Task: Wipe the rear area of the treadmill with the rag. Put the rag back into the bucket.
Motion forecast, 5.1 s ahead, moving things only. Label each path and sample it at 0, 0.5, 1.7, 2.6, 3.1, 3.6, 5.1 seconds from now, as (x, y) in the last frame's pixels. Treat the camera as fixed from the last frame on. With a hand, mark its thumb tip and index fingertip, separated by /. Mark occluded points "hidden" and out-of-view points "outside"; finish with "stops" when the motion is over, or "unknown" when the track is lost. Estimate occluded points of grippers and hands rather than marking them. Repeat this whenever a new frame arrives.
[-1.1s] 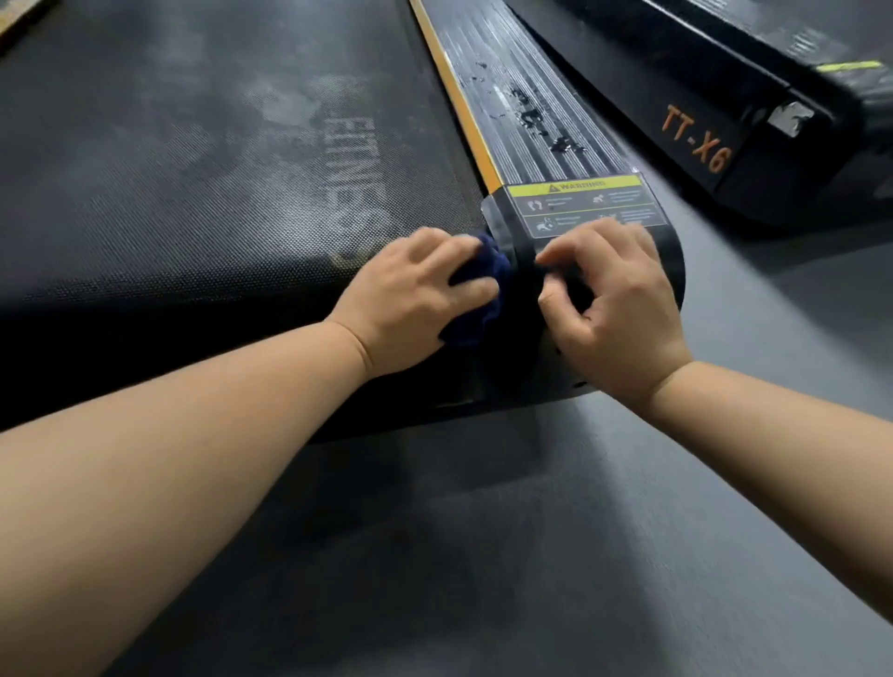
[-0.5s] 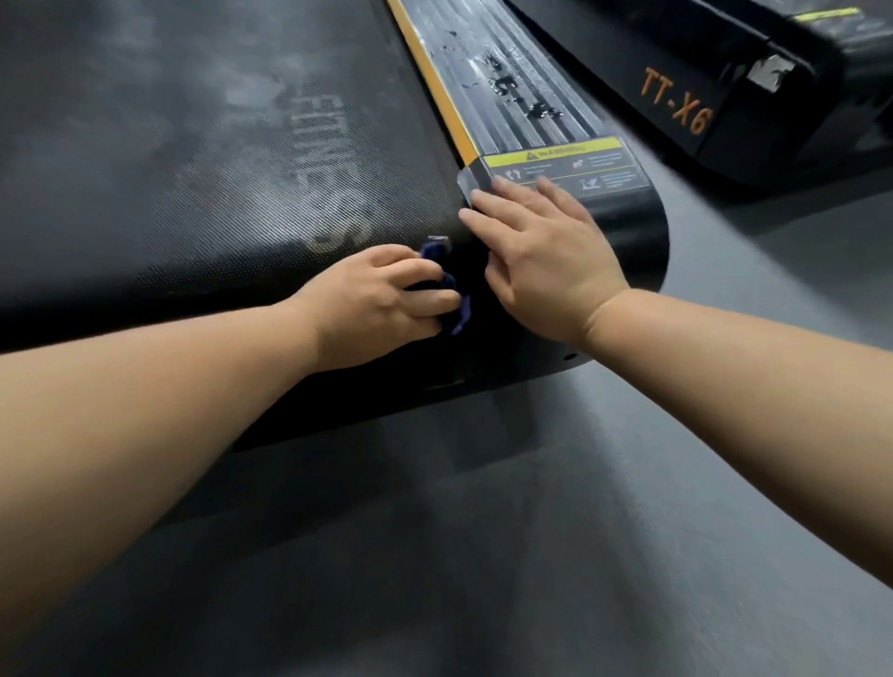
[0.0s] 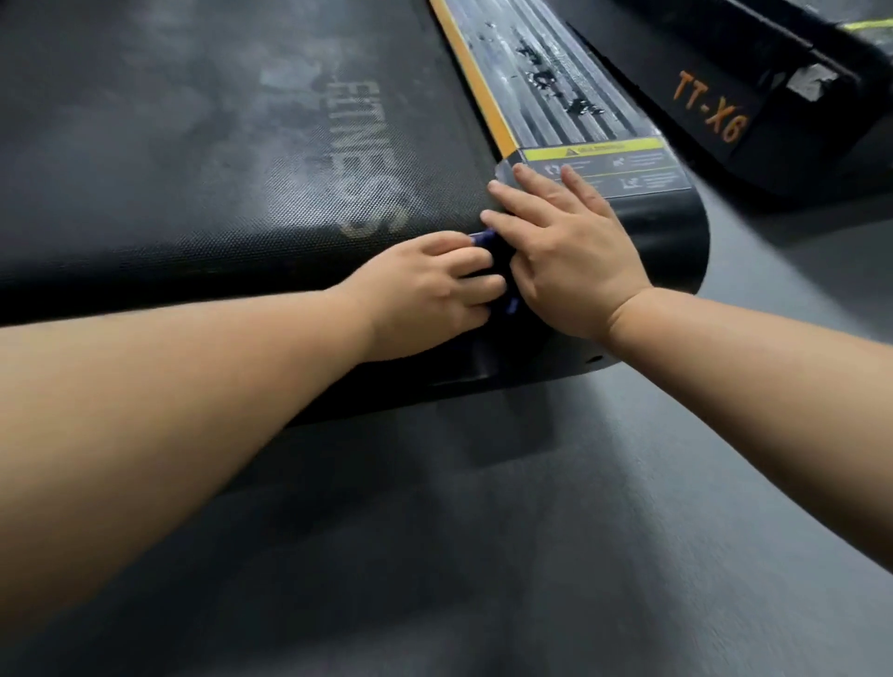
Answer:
dark blue rag: (491, 268) (316, 310) outside (249, 268) (133, 348) (181, 392) (249, 342)
left hand: (474, 298)/(465, 312) (296, 331)/(292, 343) outside (228, 271)/(265, 277) (135, 330)/(131, 324) (110, 366)/(123, 390) (97, 352)/(188, 437)
right hand: (515, 247)/(494, 215) (386, 229)/(370, 189) (22, 295)/outside (353, 197)/(354, 178) (180, 307)/(156, 294) (234, 388)/(209, 389) (218, 267)/(190, 231)

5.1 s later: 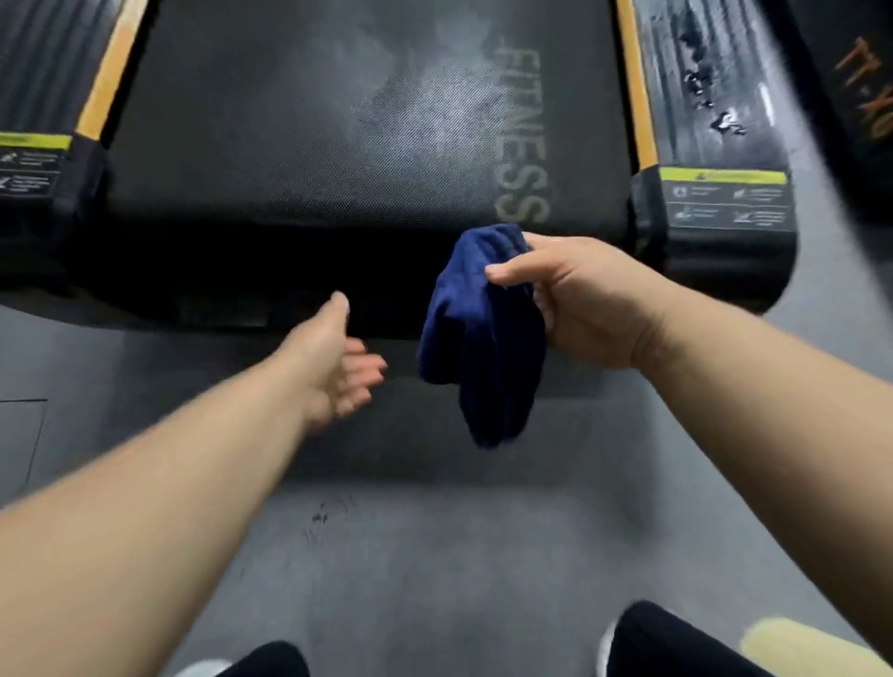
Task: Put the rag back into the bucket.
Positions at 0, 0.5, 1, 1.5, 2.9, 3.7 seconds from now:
dark blue rag: (484, 329) (852, 315) outside outside outside outside
left hand: (346, 289)/(379, 347) (799, 279)/(763, 266) outside outside outside outside
right hand: (478, 287)/(456, 253) outside outside outside outside outside

